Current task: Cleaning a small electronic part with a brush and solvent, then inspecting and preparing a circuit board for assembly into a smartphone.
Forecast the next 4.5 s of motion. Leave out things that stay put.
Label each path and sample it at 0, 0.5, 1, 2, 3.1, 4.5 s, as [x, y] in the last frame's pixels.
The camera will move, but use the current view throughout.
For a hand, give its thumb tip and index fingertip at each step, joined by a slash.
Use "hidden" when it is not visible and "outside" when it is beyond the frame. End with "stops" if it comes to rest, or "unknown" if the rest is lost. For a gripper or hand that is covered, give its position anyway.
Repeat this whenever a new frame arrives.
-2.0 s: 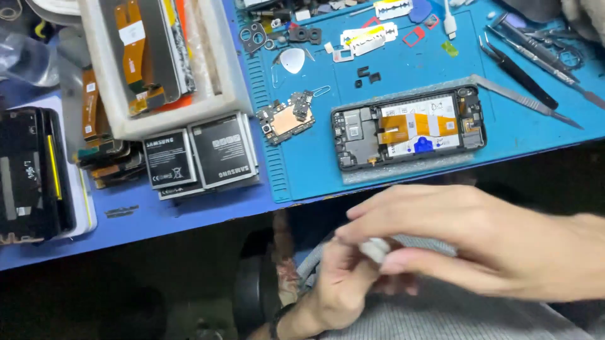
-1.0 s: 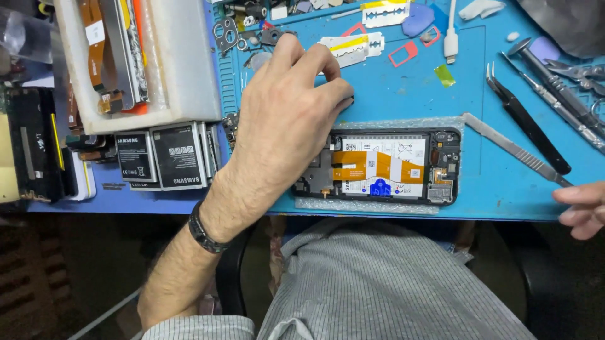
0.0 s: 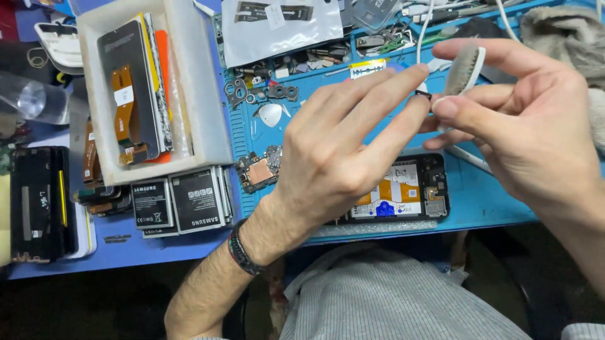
small white cleaning brush: [466, 73] [464, 78] [462, 77] [428, 99] [472, 39] [488, 86]
small black rubber gasket: [423, 94] [419, 101] hidden hidden [395, 80] [420, 71]
left hand: [419, 113]/[419, 102] [402, 121]/[409, 107] [410, 89]/[421, 81] [414, 86]/[417, 105] [381, 78]/[394, 85] [407, 76]/[415, 48]
right hand: [434, 107]/[437, 49] [420, 108]/[464, 42] [419, 91]/[448, 68] [447, 88]/[444, 79] [488, 28]/[488, 18] [428, 64]/[432, 51]

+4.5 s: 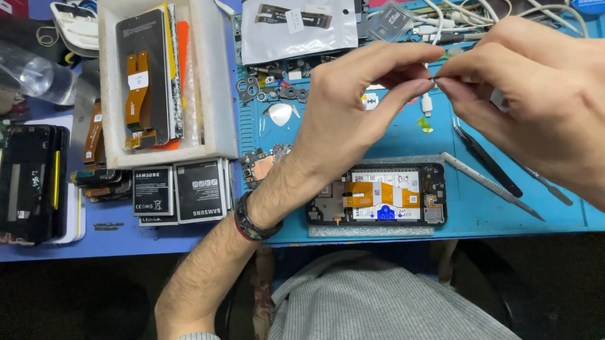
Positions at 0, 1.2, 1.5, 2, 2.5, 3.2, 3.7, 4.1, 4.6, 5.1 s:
small white cleaning brush: [497, 98] [441, 108] [447, 95] [428, 121] [453, 72] [413, 108] [440, 51] [440, 54] [430, 53] [440, 19]
small black rubber gasket: [434, 81] hidden hidden hidden [404, 94] [433, 90] [450, 85] [441, 84] [429, 81] [419, 85]
left hand: [428, 81]/[439, 55] [420, 102]/[428, 90] [416, 107]/[426, 94] [410, 106]/[420, 91] [400, 88]/[409, 73] [420, 91]/[425, 81] [401, 83]/[403, 71] [434, 92]/[423, 79] [426, 87]/[429, 63] [411, 80]/[414, 77]
right hand: [443, 75]/[448, 63] [476, 67]/[469, 73] [480, 60]/[468, 68] [465, 82]/[459, 87] [481, 61]/[474, 53] [429, 94]/[424, 85] [456, 74]/[447, 64] [444, 88]/[438, 74] [425, 81]/[428, 57] [426, 75]/[443, 38]

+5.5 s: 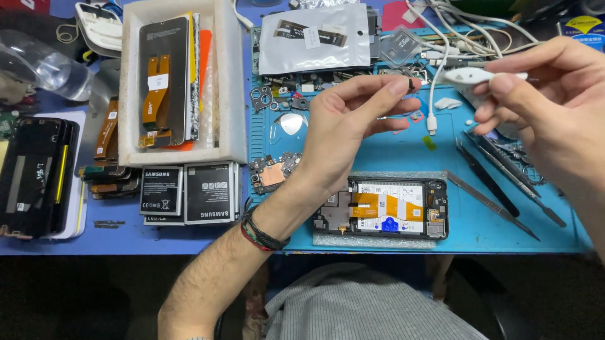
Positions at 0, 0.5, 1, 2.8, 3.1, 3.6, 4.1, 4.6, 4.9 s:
small white cleaning brush: [469, 76] [433, 120] [443, 113] hidden hidden hidden hidden hidden hidden
small black rubber gasket: [411, 84] [434, 102] [423, 114] hidden [411, 217] [470, 186] [492, 174] [447, 136] [436, 99]
small black charging-port circuit board: [290, 162] [290, 162] [290, 162] [290, 162] [290, 162] [297, 158] [300, 162] [395, 123] [401, 85]
left hand: [401, 89]/[410, 79] [421, 105]/[430, 97] [416, 115]/[426, 108] [415, 213]/[413, 211] [401, 225]/[400, 219] [303, 163]/[286, 167] [289, 167]/[288, 170] [397, 131]/[382, 109] [400, 95]/[389, 70]
right hand: [492, 78]/[496, 68] [454, 105]/[452, 99] [472, 86]/[465, 88] [456, 223]/[449, 196] unknown

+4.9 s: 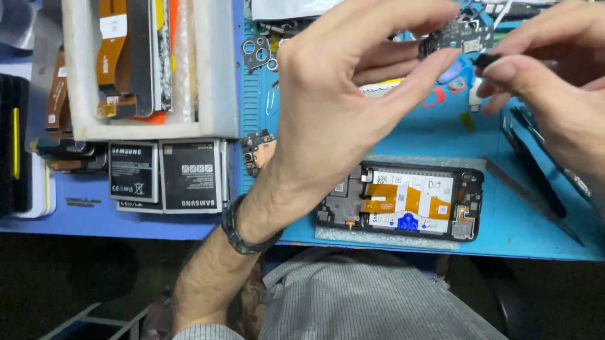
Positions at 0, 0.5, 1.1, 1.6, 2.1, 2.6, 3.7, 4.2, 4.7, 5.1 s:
small black rubber gasket: [486, 60] [481, 80] [476, 78] hidden hidden hidden [486, 68] [473, 77] [476, 76] [481, 88]
small black charging-port circuit board: [458, 40] [452, 52] [460, 71] [465, 74] [464, 76] [464, 79] [464, 65] [456, 77] [456, 78] [461, 76]
left hand: [451, 55]/[444, 13] [447, 63]/[445, 40] [461, 87]/[450, 52] [456, 82]/[461, 60] [460, 86]/[462, 71] [444, 72]/[456, 59] [453, 77]/[454, 19] [444, 77]/[452, 60] [460, 93]/[452, 65] [456, 94]/[451, 61]
right hand: [490, 65]/[494, 49] [480, 88]/[482, 78] [487, 74]/[503, 58] [483, 77]/[498, 38] [470, 80]/[497, 49] [487, 71]/[487, 55] [497, 70]/[499, 46] [477, 88]/[481, 54] [474, 80]/[483, 55] [472, 86]/[486, 70]

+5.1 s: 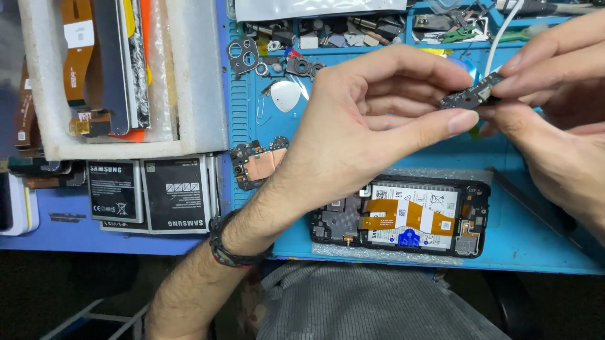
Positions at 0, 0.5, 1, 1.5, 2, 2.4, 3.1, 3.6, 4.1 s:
small black rubber gasket: [491, 100] [495, 89] [474, 102] [485, 92] [485, 84] [481, 86] [481, 86] [480, 88] [478, 90]
small black charging-port circuit board: [471, 93] [462, 80] [468, 88] [473, 90] [473, 87] [468, 88] [464, 84] [468, 86] [470, 92]
left hand: [469, 125]/[463, 84] [457, 110]/[440, 72] [454, 104]/[470, 76] [459, 109]/[468, 84] [457, 105]/[464, 83] [454, 107]/[455, 88] [450, 99]/[453, 78] [451, 102]/[457, 83] [454, 106]/[459, 91]
right hand: [481, 98]/[497, 81] [486, 108]/[507, 86] [477, 119]/[471, 106] [481, 108]/[485, 91] [489, 98]/[480, 75] [482, 96]/[472, 73] [483, 92]/[479, 77] [482, 94]/[486, 85] [483, 90]/[478, 83]

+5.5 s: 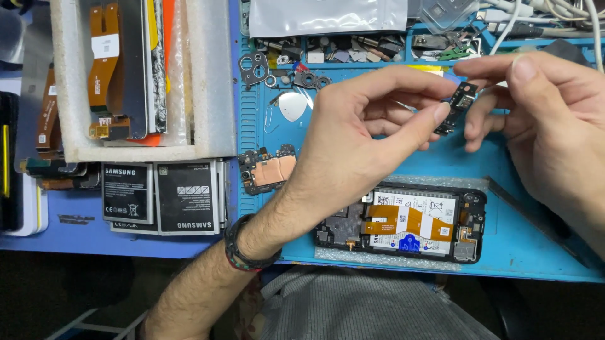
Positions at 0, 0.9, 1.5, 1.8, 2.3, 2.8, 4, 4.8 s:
small white cleaning brush: hidden hidden hidden hidden hidden [517, 209] outside outside
small black charging-port circuit board: [456, 108] [449, 114] [449, 109] [426, 135] [406, 138] hidden hidden hidden
left hand: [445, 110]/[453, 92] [443, 112]/[449, 98] [446, 119]/[430, 119] [373, 44]/[371, 30] [354, 45]/[332, 23] [357, 61]/[336, 32] [470, 149]/[483, 112] outside
right hand: [510, 70]/[467, 74] [476, 90]/[461, 103] [458, 106]/[460, 110] [439, 124]/[447, 125] [418, 125]/[423, 121] [389, 138]/[383, 131] [601, 113]/outside outside

